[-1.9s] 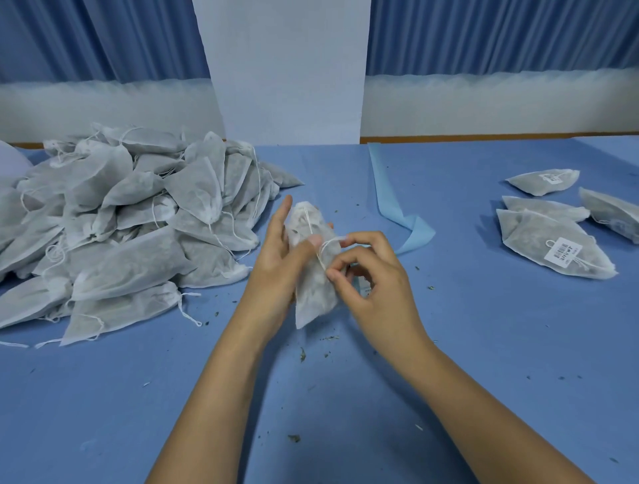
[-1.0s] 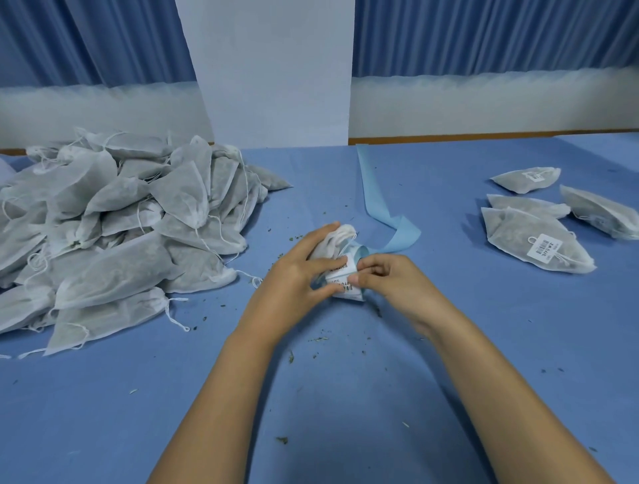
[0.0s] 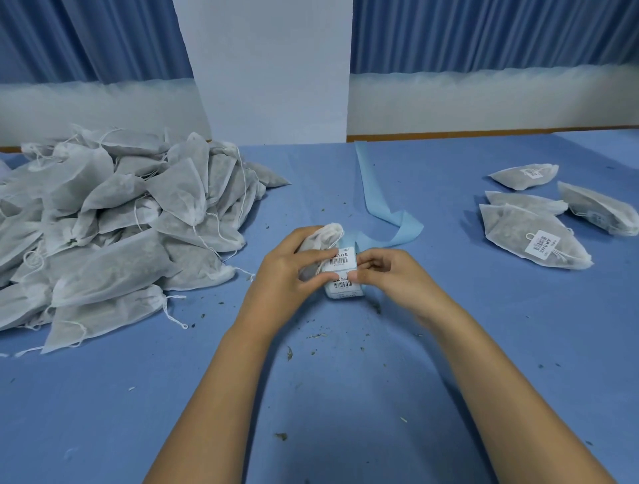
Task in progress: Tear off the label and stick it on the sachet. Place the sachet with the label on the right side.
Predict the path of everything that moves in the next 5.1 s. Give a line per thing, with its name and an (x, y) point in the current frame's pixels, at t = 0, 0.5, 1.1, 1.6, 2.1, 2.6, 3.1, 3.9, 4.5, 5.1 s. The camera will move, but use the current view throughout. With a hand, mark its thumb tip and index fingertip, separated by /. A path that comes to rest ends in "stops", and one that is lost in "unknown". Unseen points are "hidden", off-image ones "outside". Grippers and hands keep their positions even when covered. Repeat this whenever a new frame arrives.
white mesh sachet: (318, 247) (319, 248) (308, 237) (313, 243) (319, 259) (327, 260) (327, 257) (377, 248) (544, 229) (588, 229)
white barcode label: (340, 259) (344, 254) (344, 244) (359, 255) (358, 238) (342, 252) (336, 257) (392, 237) (568, 241) hidden
left hand: (336, 274)/(336, 249) (330, 259)/(332, 254) (317, 242)/(319, 232) (340, 255)/(327, 227) (331, 259)/(324, 216) (349, 266)/(344, 219) (325, 246)/(332, 217) (375, 218)/(370, 249) (506, 218)/(488, 225) (277, 242)/(289, 243)
right hand: (347, 276)/(346, 269) (350, 273)/(347, 269) (358, 228)/(345, 269) (363, 247)/(359, 265) (361, 233)/(371, 253) (340, 249)/(349, 266) (335, 251)/(352, 247) (387, 251)/(385, 249) (577, 230)/(565, 225) (319, 264)/(307, 260)

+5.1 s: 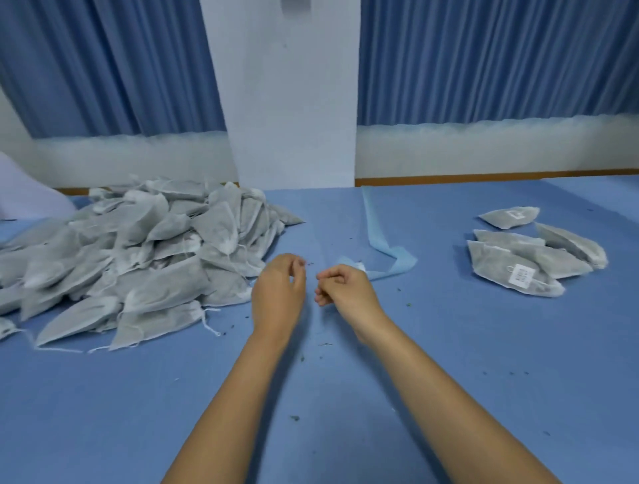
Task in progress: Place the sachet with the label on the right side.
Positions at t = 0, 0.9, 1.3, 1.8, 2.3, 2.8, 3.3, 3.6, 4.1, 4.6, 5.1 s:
white mesh sachet: (226, 288) (303, 289) (290, 295) (290, 300) (282, 300) (289, 304) (298, 302) (293, 302) (293, 306) (298, 312) (303, 311)
left hand: (295, 266)/(304, 267) (298, 268)/(311, 258) (316, 276)/(314, 283) (309, 280)/(315, 282) (297, 272)/(301, 278) (306, 276)/(309, 282) (321, 281)/(320, 290) (311, 282)/(312, 289) (317, 285)/(318, 294) (313, 284)/(319, 276) (325, 283)/(328, 285)
right hand: (326, 283)/(317, 280) (314, 272)/(313, 271) (344, 263)/(341, 267) (345, 275)/(343, 275) (365, 264)/(362, 269) (372, 261)/(367, 264) (329, 283)/(328, 285) (362, 266)/(363, 246) (346, 272)/(341, 275) (327, 285)/(325, 289) (333, 280)/(329, 285)

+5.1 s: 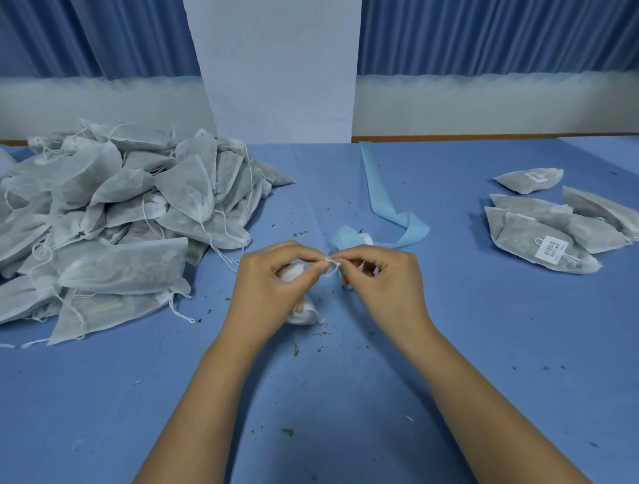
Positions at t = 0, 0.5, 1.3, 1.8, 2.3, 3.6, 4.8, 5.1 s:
white mesh sachet: (298, 295) (299, 295) (300, 297) (300, 296) (300, 303) (287, 313) (298, 269) (295, 261)
left hand: (326, 262)/(331, 266) (321, 255)/(323, 265) (326, 257)/(327, 266) (323, 259)/(327, 255) (325, 257)/(332, 270) (302, 268)/(307, 244) (293, 230)/(268, 220) (289, 244)/(278, 246)
right hand: (335, 258)/(330, 264) (323, 259)/(337, 250) (335, 255)/(328, 261) (335, 260)/(330, 273) (338, 253)/(334, 257) (359, 242)/(355, 248) (306, 282)/(307, 285) (334, 259)/(335, 245)

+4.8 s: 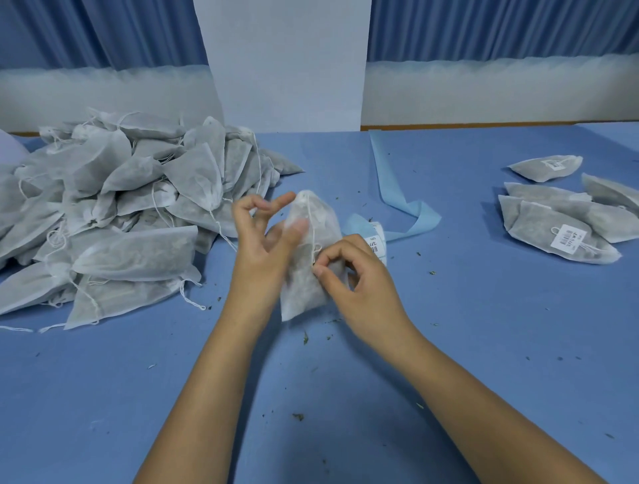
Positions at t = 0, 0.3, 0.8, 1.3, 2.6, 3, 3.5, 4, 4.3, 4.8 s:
white mesh sachet: (309, 256) (306, 248) (341, 230) (340, 234) (335, 244) (327, 241) (314, 253) (329, 237) (321, 245) (335, 258)
roll of barcode labels on blue backing: (369, 247) (369, 247) (370, 256) (371, 262) (369, 263) (367, 263) (374, 253) (382, 266) stops
white barcode label: hidden hidden (365, 239) (367, 243) (361, 243) (358, 244) (330, 217) (373, 239) (377, 216) (350, 241)
left hand: (304, 217)/(278, 206) (299, 231)/(288, 233) (360, 256)/(356, 231) (353, 248)/(352, 241) (350, 262)/(346, 247) (343, 251)/(345, 248) (310, 216)/(311, 206) (357, 251)/(353, 223) (335, 239)/(334, 203) (345, 258)/(357, 214)
right hand: (316, 270)/(317, 272) (345, 246)/(346, 232) (366, 255)/(372, 235) (360, 254)/(374, 236) (366, 262)/(379, 249) (362, 264)/(371, 249) (373, 245)/(386, 246) (371, 234)/(370, 254) (388, 215)/(390, 229) (348, 242)/(355, 255)

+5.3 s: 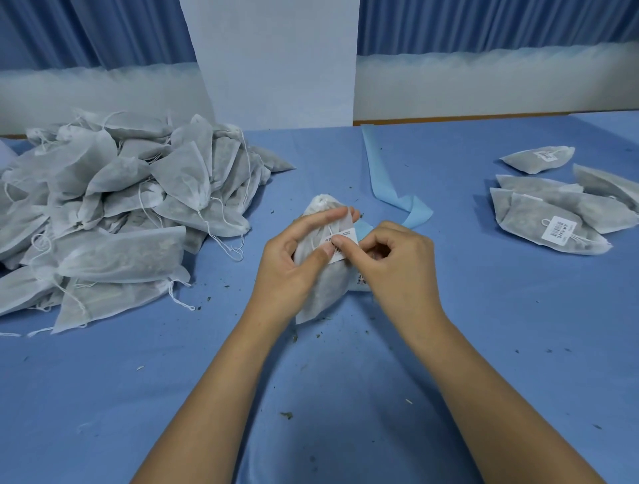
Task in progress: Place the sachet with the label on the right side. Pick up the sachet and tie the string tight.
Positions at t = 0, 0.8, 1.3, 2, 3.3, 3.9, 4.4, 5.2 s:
white mesh sachet: (324, 261) (323, 264) (330, 249) (446, 207) (506, 171) stops
white mesh sachet: (124, 255) (124, 255) (124, 255) (124, 255) (99, 264) (205, 223) (295, 284) (315, 272)
white barcode label: (341, 245) (330, 249) (337, 241) (462, 190) (515, 167) stops
left hand: (332, 244)/(344, 214) (311, 270)/(347, 203) (333, 234)/(316, 200) (445, 186)/(437, 200) (159, 272)/(138, 230) (205, 202)/(203, 204) (300, 218)/(316, 232) (346, 250)/(350, 253)
right hand: (334, 235)/(356, 259) (358, 213)/(335, 231) (341, 234)/(348, 234) (456, 220)/(445, 215) (232, 286)/(219, 281) (239, 259)/(246, 258) (322, 239)/(323, 252) (379, 219)/(377, 227)

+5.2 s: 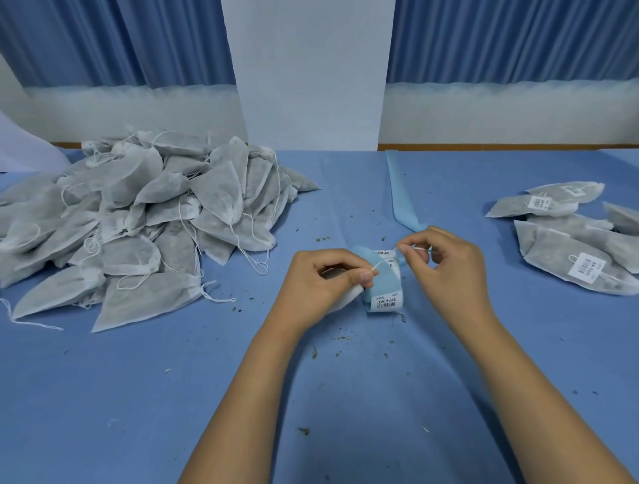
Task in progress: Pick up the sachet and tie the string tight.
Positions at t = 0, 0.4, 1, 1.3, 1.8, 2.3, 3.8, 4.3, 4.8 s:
white mesh sachet: (342, 292) (331, 297) (338, 299) (336, 300) (341, 303) (342, 307) (331, 333) (318, 287) (326, 270)
left hand: (371, 273)/(375, 276) (355, 263)/(361, 256) (356, 257)/(363, 256) (360, 256)/(367, 260) (364, 257)/(367, 264) (368, 260)/(375, 267) (366, 316)/(364, 308) (312, 243)/(317, 257) (343, 261)/(335, 216)
right hand: (403, 245)/(401, 252) (373, 266)/(369, 272) (373, 260)/(371, 263) (367, 262)/(368, 263) (377, 256)/(378, 264) (368, 256)/(375, 260) (423, 230)/(420, 238) (336, 280)/(335, 290) (341, 288)/(342, 293)

